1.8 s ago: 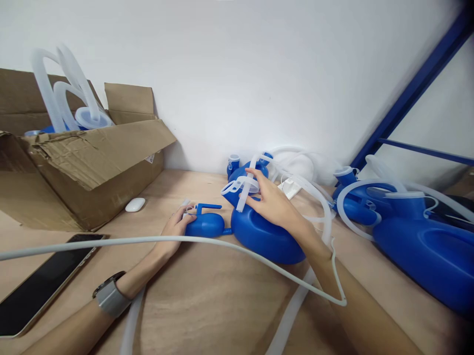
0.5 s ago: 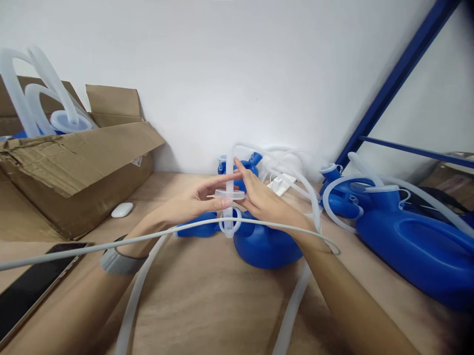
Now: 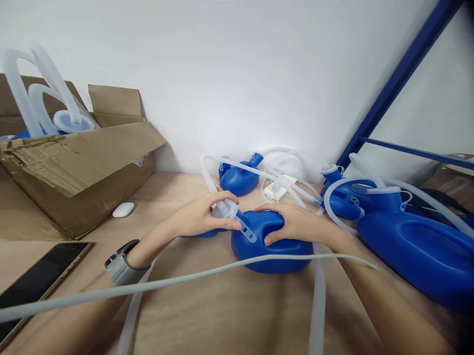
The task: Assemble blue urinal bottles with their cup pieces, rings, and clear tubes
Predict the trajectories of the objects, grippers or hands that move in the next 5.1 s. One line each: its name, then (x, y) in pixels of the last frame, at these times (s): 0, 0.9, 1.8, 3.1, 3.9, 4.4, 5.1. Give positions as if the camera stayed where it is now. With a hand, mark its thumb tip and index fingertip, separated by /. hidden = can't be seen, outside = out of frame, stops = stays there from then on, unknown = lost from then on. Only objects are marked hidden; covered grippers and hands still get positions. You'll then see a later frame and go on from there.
large blue urinal bottle: (270, 243) (269, 248) (271, 254) (270, 255) (270, 254) (274, 251) (288, 238)
clear tube with white lid: (319, 291) (332, 297) (327, 296) (330, 298) (331, 300) (337, 300) (238, 172)
left hand: (243, 223)/(235, 204) (232, 193)/(239, 197) (242, 197)/(241, 199) (248, 204)/(237, 199) (238, 203)/(234, 200) (246, 213)/(238, 189) (200, 237)/(202, 208)
right hand: (264, 243)/(254, 210) (250, 240)/(250, 216) (249, 216)/(244, 210) (241, 216)/(243, 215) (241, 213)/(237, 211) unknown

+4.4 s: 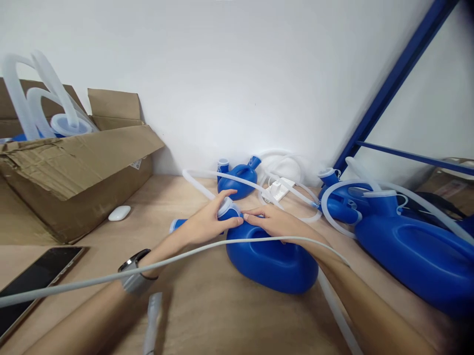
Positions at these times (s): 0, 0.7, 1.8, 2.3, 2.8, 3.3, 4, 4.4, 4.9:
large blue urinal bottle: (271, 255) (285, 242) (288, 234) stops
small blue cup piece with hook: (180, 226) (197, 229) (174, 214) (179, 219) (176, 228) (181, 236) (176, 253) (186, 234) (178, 227)
clear tube with white lid: (333, 306) (235, 175) (274, 294) (280, 300) (283, 310) (291, 318) (296, 335) (265, 307) (253, 285)
left hand: (243, 217)/(235, 193) (197, 241)/(199, 211) (177, 228)/(172, 205) (181, 232)/(175, 210) (173, 211)/(169, 221) (178, 227)/(174, 229) (173, 256)/(165, 256) (180, 223)/(174, 226) (169, 214)/(166, 219)

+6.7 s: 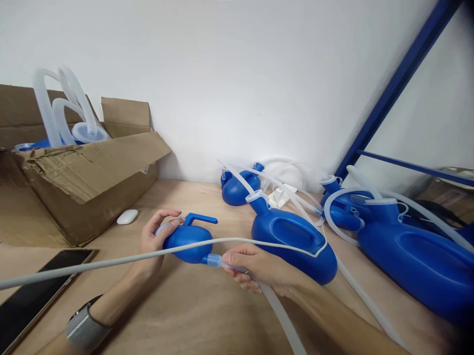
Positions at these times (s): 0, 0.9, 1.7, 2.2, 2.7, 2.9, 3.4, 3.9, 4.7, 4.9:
small blue cup piece with hook: (189, 243) (188, 249) (187, 253) (183, 237) (181, 237) (181, 237) (187, 245) (188, 245) (190, 249) (190, 250)
clear tube with white lid: (280, 311) (264, 320) (268, 322) (251, 293) (247, 295) (246, 295) (247, 298) (246, 298) (242, 303) (240, 305)
left hand: (181, 218)/(177, 216) (183, 221)/(178, 224) (175, 227)/(169, 235) (172, 216)/(170, 223) (170, 215)/(169, 219) (171, 215)/(169, 220) (178, 219)/(175, 225) (181, 221)/(177, 226) (185, 223)/(181, 229) (186, 224)/(181, 230)
right hand: (220, 257)/(231, 272) (212, 267)/(216, 285) (210, 264)/(215, 283) (223, 235)/(216, 261) (234, 257)/(233, 266) (232, 259)/(230, 266) (220, 254)/(215, 260) (221, 254)/(221, 263) (215, 256)/(219, 255) (216, 256)/(218, 264)

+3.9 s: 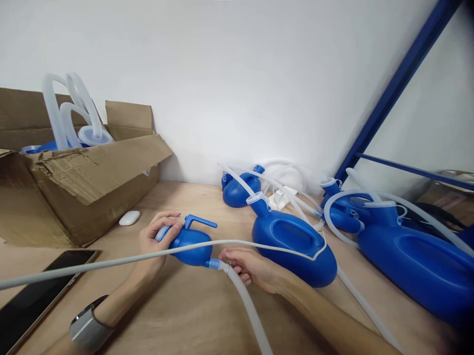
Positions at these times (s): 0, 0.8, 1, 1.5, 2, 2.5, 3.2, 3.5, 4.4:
small blue cup piece with hook: (190, 246) (192, 250) (191, 251) (193, 254) (195, 253) (193, 251) (195, 258) (195, 255) (187, 240)
clear tube with white lid: (247, 299) (243, 304) (240, 305) (239, 315) (243, 310) (243, 307) (242, 316) (244, 314) (268, 306)
left hand: (183, 222)/(179, 227) (187, 224)/(182, 230) (187, 225)/(183, 231) (188, 226)/(183, 233) (191, 228)/(185, 234) (187, 225)/(183, 231) (187, 229)/(185, 236) (189, 227)/(186, 235) (178, 215)/(173, 214)
right hand: (222, 255)/(222, 264) (216, 257)/(220, 257) (217, 257)/(219, 265) (217, 265)/(218, 276) (217, 260)/(221, 261) (214, 252)/(222, 249) (213, 278)/(213, 259) (212, 270)/(212, 259) (217, 250)/(220, 272)

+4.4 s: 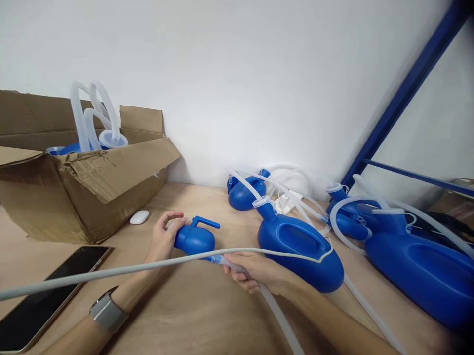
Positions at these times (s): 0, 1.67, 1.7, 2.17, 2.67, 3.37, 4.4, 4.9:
large blue urinal bottle: (299, 248) (300, 251) (300, 251) (289, 256) (261, 254) (233, 251) (230, 253) (210, 243)
small blue cup piece with hook: (195, 241) (185, 234) (186, 236) (200, 258) (200, 256) (232, 187) (232, 202) (214, 196)
clear tube with white lid: (276, 309) (251, 299) (250, 298) (235, 322) (214, 325) (212, 324) (212, 345) (199, 308)
left hand: (188, 216)/(181, 214) (181, 212)/(177, 217) (182, 213)/(179, 217) (205, 223)/(195, 225) (201, 239)/(186, 224) (232, 206)/(226, 173) (218, 213)/(229, 197) (218, 251)/(221, 223)
right hand: (225, 251)/(228, 273) (313, 272)/(313, 223) (315, 267)/(314, 223) (305, 251)/(318, 219) (272, 253)/(280, 232) (235, 276)/(247, 227) (232, 279)/(245, 237) (224, 263)/(229, 231)

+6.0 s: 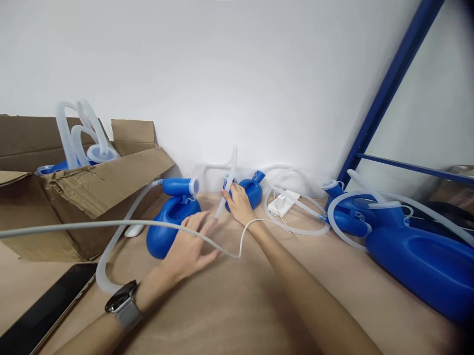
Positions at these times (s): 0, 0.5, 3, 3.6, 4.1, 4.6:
large blue urinal bottle: (170, 225) (153, 225) (167, 197) (170, 194) stops
small blue cup piece with hook: (179, 186) (173, 188) (187, 174) (186, 173) stops
clear tube with white lid: (215, 219) (208, 208) (157, 197) (151, 202) (150, 205) (154, 210)
large blue urinal bottle: (248, 193) (245, 194) (216, 313) stops
small blue cup piece with hook: (227, 184) (227, 184) (227, 184) (227, 184) (212, 182) (235, 184)
clear tube with white lid: (281, 167) (279, 168) (213, 177) (213, 177) (222, 173) (225, 184)
left hand: (210, 242)/(213, 218) (190, 221)/(196, 210) (190, 186)/(196, 177) (190, 188)/(189, 175) (192, 191)/(185, 176) (191, 188)/(182, 173)
right hand: (222, 191)/(223, 183) (226, 207)/(237, 192) unknown

